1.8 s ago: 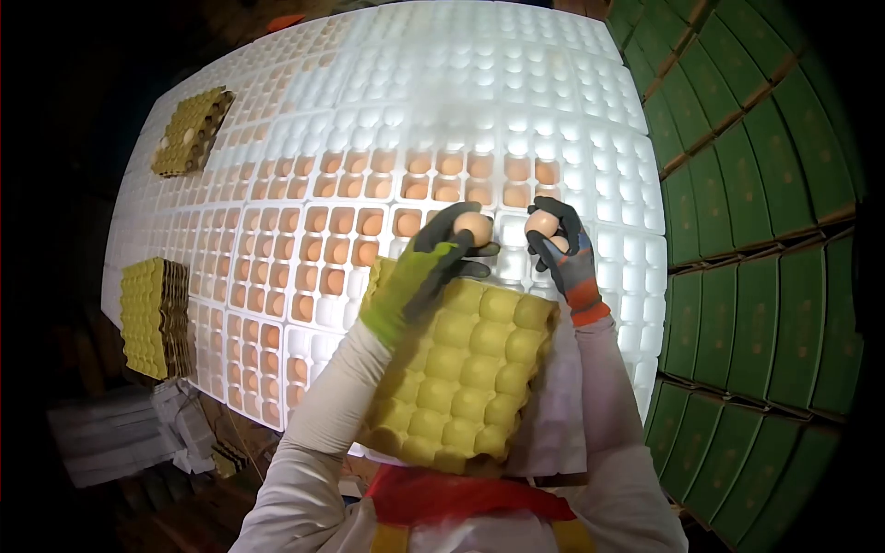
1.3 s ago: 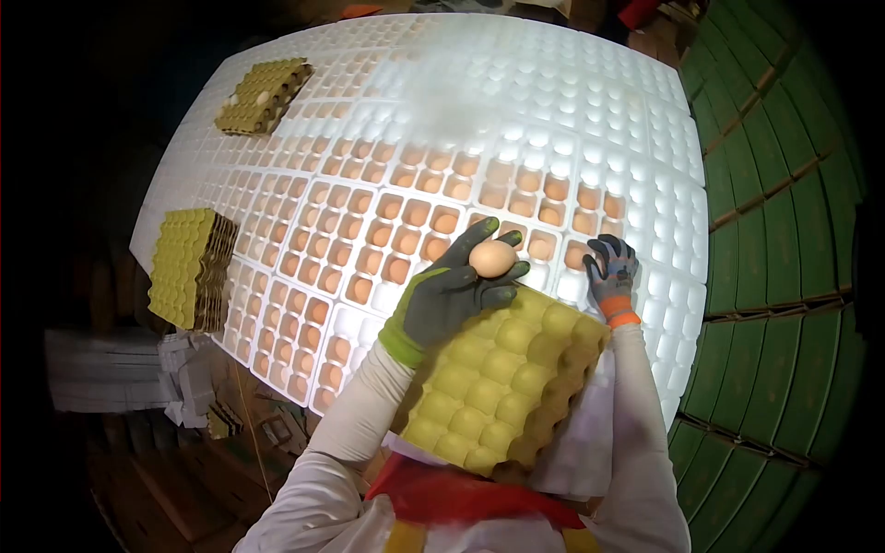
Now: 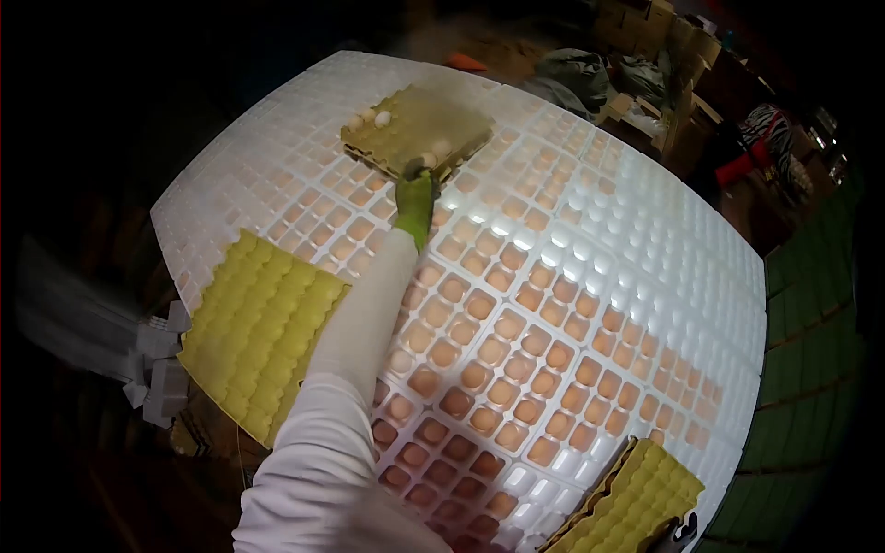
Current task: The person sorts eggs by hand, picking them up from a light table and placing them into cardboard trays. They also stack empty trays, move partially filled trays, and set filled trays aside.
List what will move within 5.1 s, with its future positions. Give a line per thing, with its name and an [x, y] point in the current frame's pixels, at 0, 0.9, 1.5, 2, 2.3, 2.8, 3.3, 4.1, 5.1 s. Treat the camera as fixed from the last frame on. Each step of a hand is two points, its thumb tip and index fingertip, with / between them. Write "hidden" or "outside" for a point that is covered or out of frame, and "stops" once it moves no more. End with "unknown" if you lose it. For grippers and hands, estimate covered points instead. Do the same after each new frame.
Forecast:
yellow cardboard egg tray: [636, 509] [589, 450] [260, 337] stops
left hand: [430, 168]/[429, 157] [461, 529]/[456, 477] [177, 333]/[167, 303] [456, 507]/[472, 475] outside/[582, 543] [572, 536]/[594, 520] [591, 515]/[610, 502] [527, 490]/[536, 467] [574, 532]/[593, 518]
right hand: [675, 522]/[695, 517] [660, 489]/[674, 474] [312, 382]/[319, 363] outside outside/[590, 542] [591, 536]/[605, 526] [608, 529]/[622, 513] [604, 459]/[608, 439] outside/[642, 550]

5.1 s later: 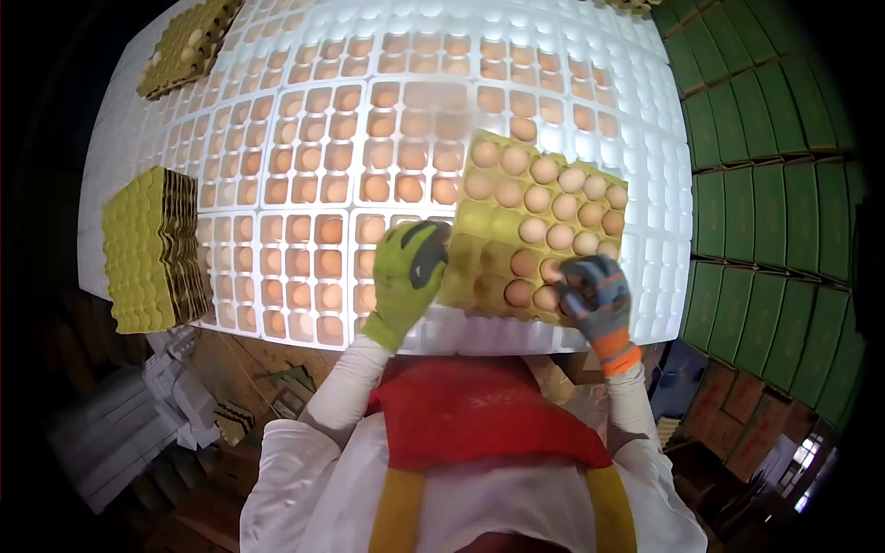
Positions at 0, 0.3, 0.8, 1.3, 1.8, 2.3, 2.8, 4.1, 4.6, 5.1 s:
brown egg: hidden hidden hidden [558, 271] [520, 306] [429, 336] [430, 339] hidden hidden hidden
brown egg: hidden hidden hidden [459, 192] [408, 247] hidden hidden hidden hidden hidden
brown egg: hidden hidden hidden hidden hidden hidden hidden [588, 304] [594, 276] [619, 329]
light brown egg: hidden hidden hidden hidden hidden hidden hidden [593, 282] [599, 250] [625, 312]
left hand: [440, 259]/[441, 229] [526, 280]/[532, 254] [556, 258]/[558, 227] [497, 212]/[498, 175] [410, 270]/[399, 230] [410, 321]/[406, 289] [384, 340]/[377, 317] [594, 302]/[603, 274] [602, 259]/[615, 228] [625, 325]/[642, 303]
right hand: [565, 290]/[572, 268] [536, 319]/[553, 282] [548, 304]/[552, 290] [573, 286]/[575, 268] [529, 325]/[533, 290] [435, 337]/[433, 325] [464, 357]/[465, 333] [592, 322]/[609, 296] [603, 296]/[615, 268] [632, 345]/[642, 329]

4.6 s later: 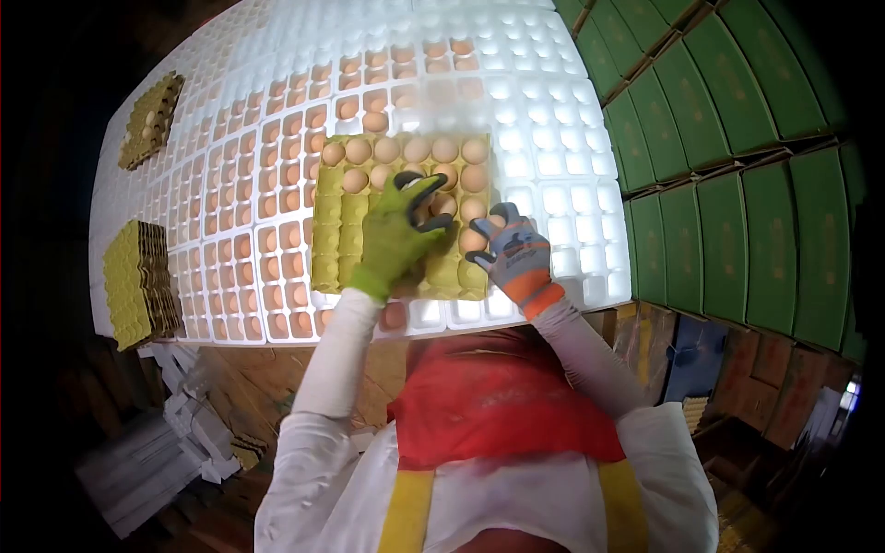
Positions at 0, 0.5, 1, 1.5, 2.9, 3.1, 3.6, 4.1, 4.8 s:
brown egg: [473, 241] [530, 298] stops
light brown egg: [442, 207] [493, 269] [534, 300] hidden [498, 303] stops
brown egg: hidden hidden hidden hidden [489, 172] [592, 268] hidden hidden hidden
brown egg: hidden hidden hidden hidden [419, 173] [419, 177] [570, 229] hidden hidden
left hand: [436, 214]/[439, 177] [484, 281]/[494, 251] [541, 292]/[554, 264] [575, 276]/[589, 245] [407, 187]/[427, 155] [408, 182]/[423, 161] [567, 241]/[576, 209] [621, 239]/[631, 220] [515, 167]/[523, 132]
right hand: [473, 258]/[479, 224] [542, 312]/[548, 289] [595, 281]/[601, 267] [593, 277]/[597, 266] [492, 183]/[510, 156] [584, 282]/[609, 259] [613, 262]/[625, 240] [590, 268]/[605, 258] [565, 242]/[570, 231]

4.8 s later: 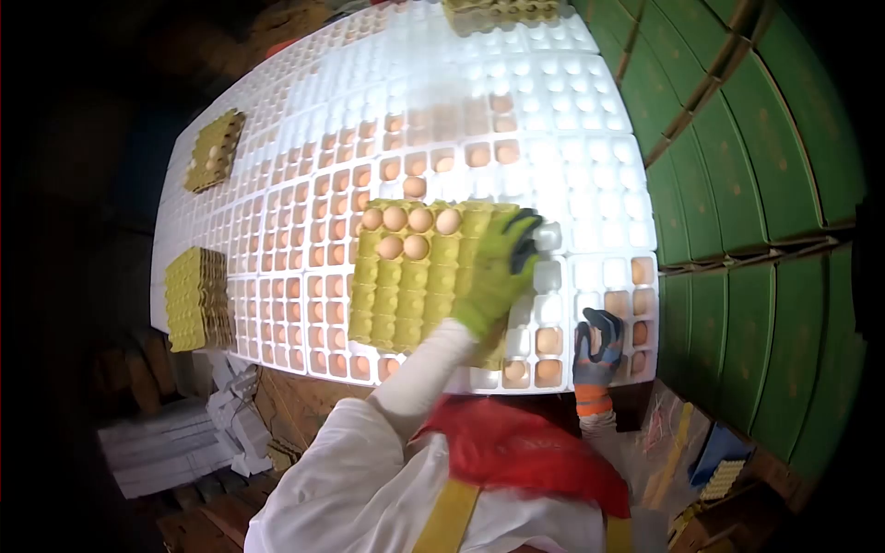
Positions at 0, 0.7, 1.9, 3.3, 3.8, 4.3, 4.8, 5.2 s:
yellow cardboard egg tray: [431, 281] [430, 277] [430, 277] [430, 277] [410, 270] [168, 307] [195, 302] [172, 298]
left hand: [529, 254]/[538, 219] [374, 264]/[369, 231] [377, 218]/[371, 187] [546, 225]/[550, 196] [330, 253]/[327, 247] [187, 366]/[171, 362] [173, 340]/[173, 345] [192, 302]/[177, 284]
right hand: [581, 326]/[587, 315] [425, 228]/[431, 192] [621, 283]/[634, 266] [614, 272]/[614, 262] [478, 299]/[485, 279] [422, 191]/[414, 183] [419, 206]/[412, 194] [434, 238]/[428, 226]

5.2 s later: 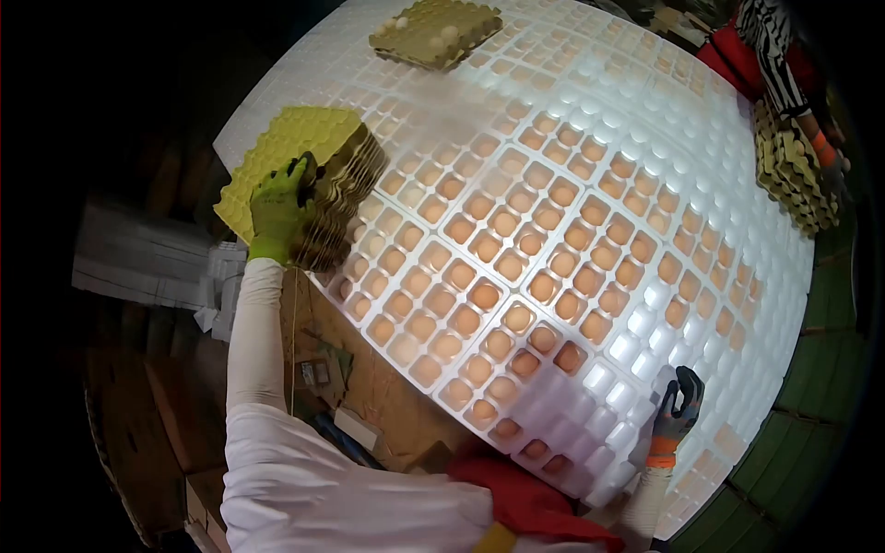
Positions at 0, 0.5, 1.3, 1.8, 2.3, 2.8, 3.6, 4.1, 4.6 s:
yellow cardboard egg tray: [288, 173] [245, 161] stops
left hand: [314, 198]/[309, 159] [317, 209]/[310, 169] [580, 499]/[614, 492] outside outside [509, 542]/[528, 536] outside unknown
right hand: [676, 384]/[681, 371] [652, 472]/[665, 464] outside outside outside outside outside unknown

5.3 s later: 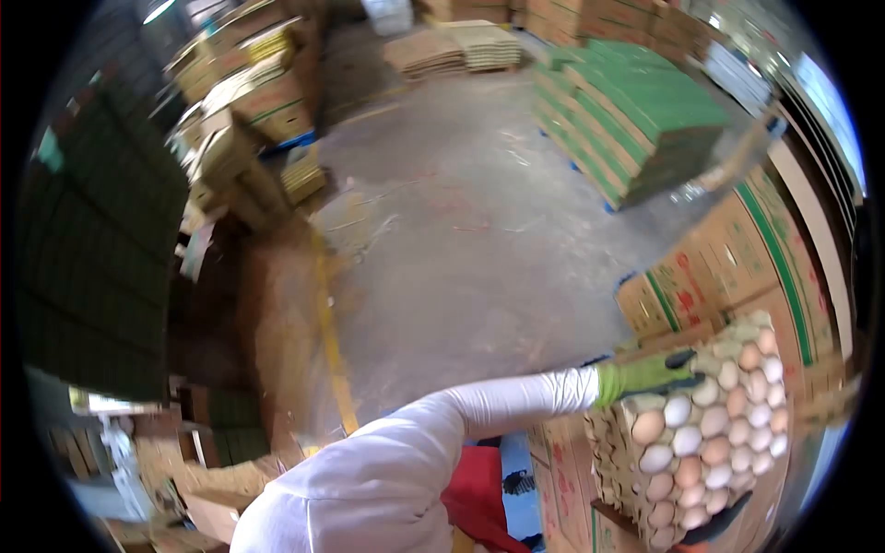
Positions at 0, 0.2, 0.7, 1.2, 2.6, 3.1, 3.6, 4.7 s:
tan cardboard tray of eggs: [702, 435] [627, 456] [176, 444] [149, 472] [118, 441] [88, 363] [100, 327] [88, 322]
light brown egg: hidden hidden [187, 496] [141, 469] [132, 459] [100, 381] [110, 350] [93, 326]
left hand: [666, 390]/[698, 382] [523, 448]/[560, 393] [147, 472]/[149, 452] [146, 505]/[153, 500] [111, 464]/[113, 454] [81, 380]/[84, 372] [87, 326]/[91, 321] [91, 340]/[90, 332]
right hand: [725, 450]/[735, 436] [635, 461]/[654, 439] [188, 445]/[193, 431] [135, 446]/[138, 440] [128, 428]/[124, 415] [93, 339]/[93, 340] [113, 314]/[117, 311] [91, 329]/[97, 321]

